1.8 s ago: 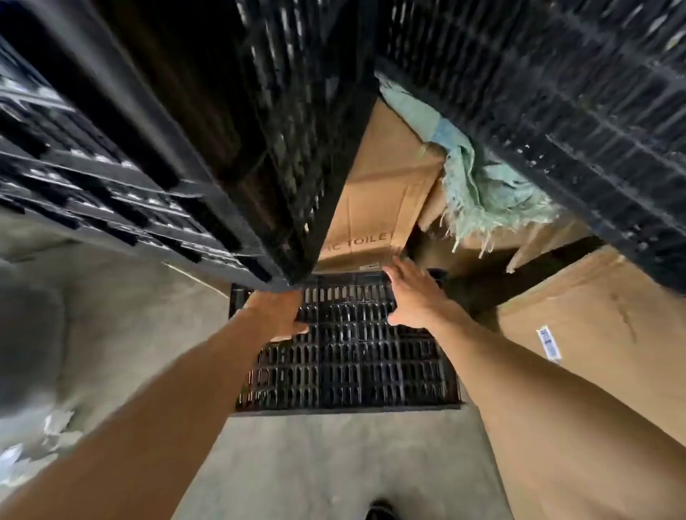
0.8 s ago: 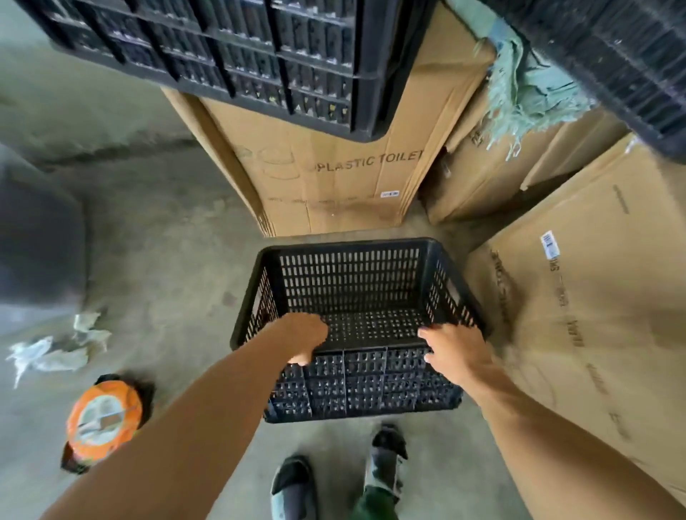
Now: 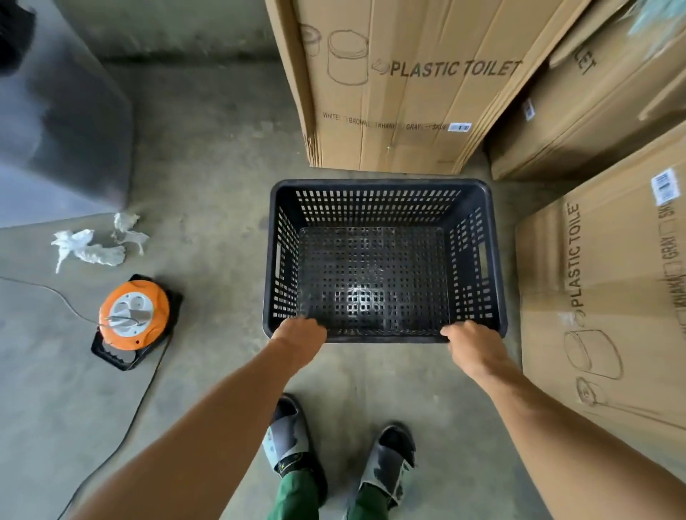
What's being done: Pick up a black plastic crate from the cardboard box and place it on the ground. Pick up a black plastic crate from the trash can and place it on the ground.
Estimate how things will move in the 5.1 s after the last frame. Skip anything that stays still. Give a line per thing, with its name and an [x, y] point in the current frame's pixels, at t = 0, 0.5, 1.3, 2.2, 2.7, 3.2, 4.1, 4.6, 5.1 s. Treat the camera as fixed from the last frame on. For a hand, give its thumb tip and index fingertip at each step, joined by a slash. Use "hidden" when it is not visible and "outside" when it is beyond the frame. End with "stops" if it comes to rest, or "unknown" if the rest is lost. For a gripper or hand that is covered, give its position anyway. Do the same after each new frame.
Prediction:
black plastic crate: [384, 263] [309, 219] [309, 219] [309, 219] [309, 219] [309, 219] [309, 219] [309, 219] hidden
black plastic crate: [13, 34] [13, 34] [13, 34] outside outside outside outside outside [320, 252]
left hand: [303, 339]/[310, 333] [188, 277]/[205, 261] unknown
right hand: [459, 343]/[448, 339] [437, 240]/[431, 214] unknown

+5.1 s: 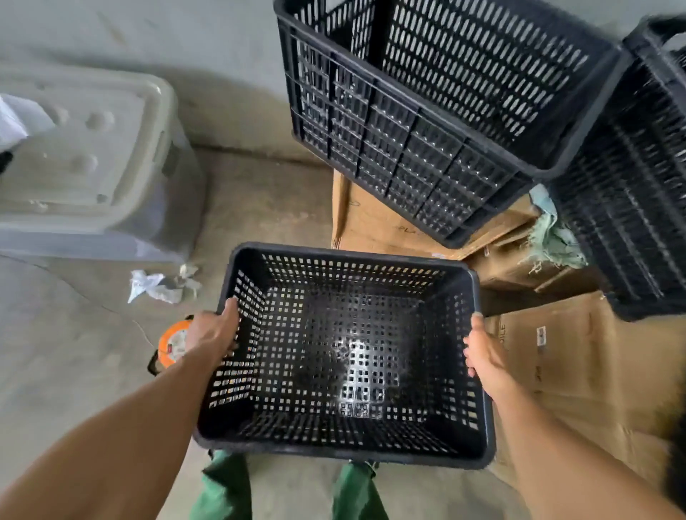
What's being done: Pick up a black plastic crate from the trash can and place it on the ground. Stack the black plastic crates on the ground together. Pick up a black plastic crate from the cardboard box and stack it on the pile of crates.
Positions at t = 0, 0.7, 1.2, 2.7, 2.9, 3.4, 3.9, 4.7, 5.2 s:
black plastic crate: [348, 356] [391, 332] [391, 347] [393, 339] [391, 339] [391, 341] [395, 323] stops
black plastic crate: [439, 113] [439, 113] [439, 113] [439, 113] [439, 113] [439, 113] [439, 113] [439, 113] [429, 87]
left hand: [232, 298]/[235, 334] [306, 285]/[295, 301] [301, 307]/[294, 322] [316, 307]/[297, 283] [329, 303]/[314, 273] [321, 318]/[311, 288] [326, 319]/[313, 285] outside outside
right hand: [478, 310]/[461, 343] [496, 318]/[483, 345] [495, 325]/[487, 352] [486, 328]/[501, 329] [485, 327]/[508, 312] [478, 344]/[501, 324] [475, 341]/[500, 320] [577, 93]/[621, 103] [564, 148]/[612, 126]

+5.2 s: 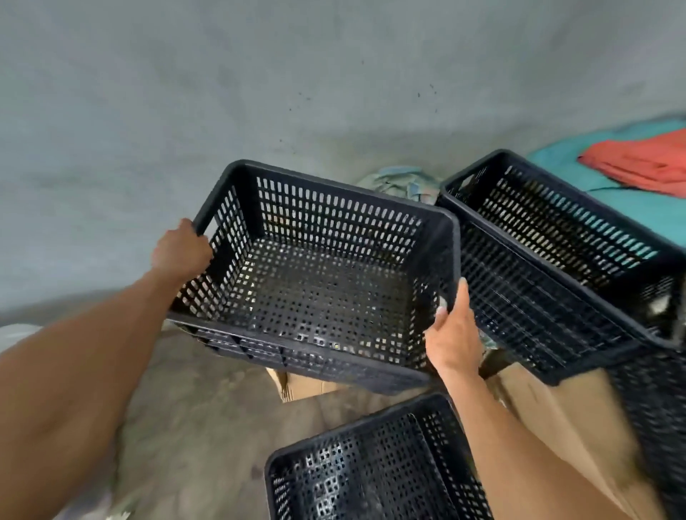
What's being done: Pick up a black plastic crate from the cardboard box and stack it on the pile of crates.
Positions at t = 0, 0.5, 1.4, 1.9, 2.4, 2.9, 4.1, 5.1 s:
black plastic crate: [319, 277] [325, 324] [386, 463] [397, 486] [395, 480] [399, 493] [388, 479] [431, 464]
left hand: [198, 237]/[187, 236] [182, 302]/[176, 315] outside outside outside outside outside [489, 357]/[444, 291]
right hand: [445, 308]/[467, 283] [476, 326]/[471, 344] [529, 407]/[527, 431] [549, 432]/[543, 452] [548, 432]/[544, 445] [559, 444]/[567, 406] [559, 486]/[558, 446] outside

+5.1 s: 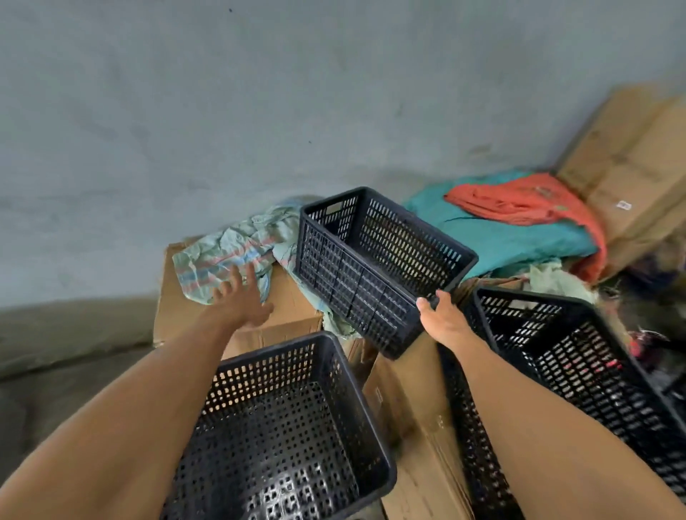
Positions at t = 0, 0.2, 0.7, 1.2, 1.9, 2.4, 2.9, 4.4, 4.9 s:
black plastic crate: [377, 268] [377, 268] [383, 265] [348, 273] [350, 289] [352, 278] [337, 209] [254, 375] [250, 383]
left hand: [275, 303]/[249, 262] [335, 250]/[297, 239] [348, 252]/[345, 254] [334, 279]/[330, 285] [286, 238]/[270, 230] [283, 224]/[278, 227] [203, 151]/[196, 152] outside [1, 465]/outside
right hand: [421, 295]/[438, 291] [436, 273]/[458, 279] [439, 288]/[447, 291] [438, 274]/[437, 276] [437, 277]/[445, 282] [445, 265]/[450, 271] [479, 198]/[483, 210] [378, 319]/[387, 322] [377, 319]/[387, 313]

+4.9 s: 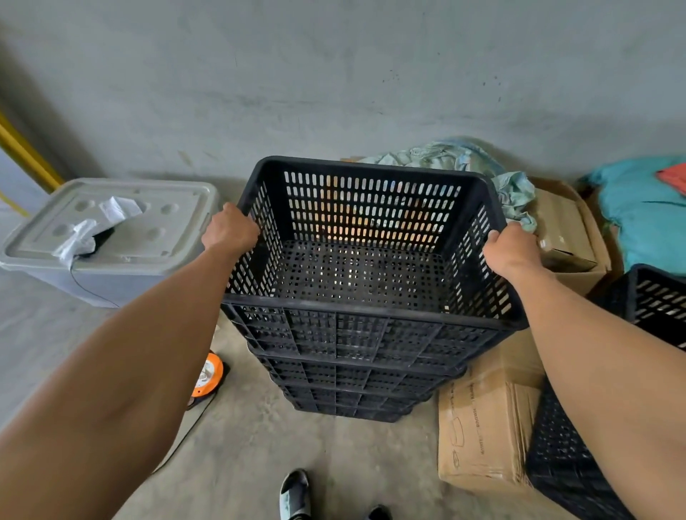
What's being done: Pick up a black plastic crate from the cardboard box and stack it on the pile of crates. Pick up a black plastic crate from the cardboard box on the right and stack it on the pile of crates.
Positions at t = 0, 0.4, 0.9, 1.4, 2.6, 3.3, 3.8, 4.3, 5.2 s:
black plastic crate: [606, 407] [606, 407] [606, 407] [606, 407] [606, 407] [622, 410] [561, 382] [555, 387] [594, 331]
left hand: [250, 216]/[234, 217] [243, 216]/[231, 217] [238, 224]/[224, 225] [269, 228]/[244, 193] [628, 214]/[615, 166] [661, 356]/[632, 339] [590, 400]/[576, 398] [587, 291]/[574, 251] [616, 214]/[599, 205]
right hand: [495, 230]/[509, 233] [491, 238]/[509, 231] [489, 237]/[509, 231] [461, 255]/[485, 223] outside outside outside outside outside

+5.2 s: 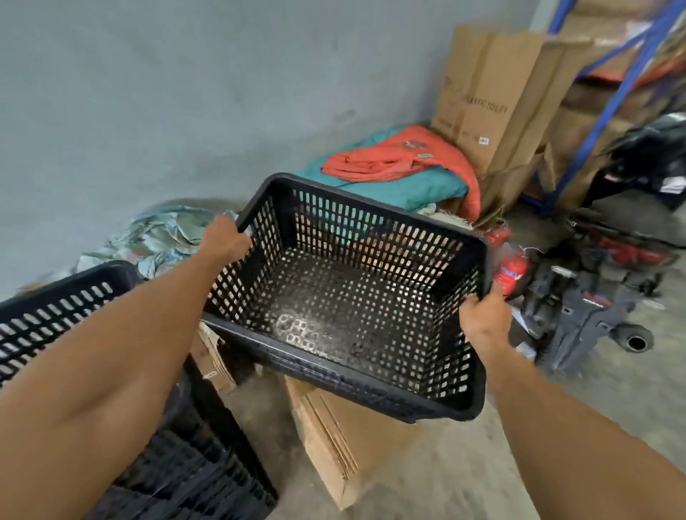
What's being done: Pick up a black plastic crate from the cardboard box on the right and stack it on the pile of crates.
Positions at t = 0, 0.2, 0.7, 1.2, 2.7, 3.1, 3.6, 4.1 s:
black plastic crate: [348, 300] [335, 246] [17, 99] outside outside outside outside outside
left hand: [244, 238]/[232, 236] [196, 173]/[177, 167] outside unknown
right hand: [475, 298]/[492, 281] [501, 225]/[518, 213] [398, 5]/outside [92, 140]/[96, 151] [28, 198]/[34, 182] [26, 197]/[37, 147] [29, 235]/[47, 163] [79, 207]/[112, 196]

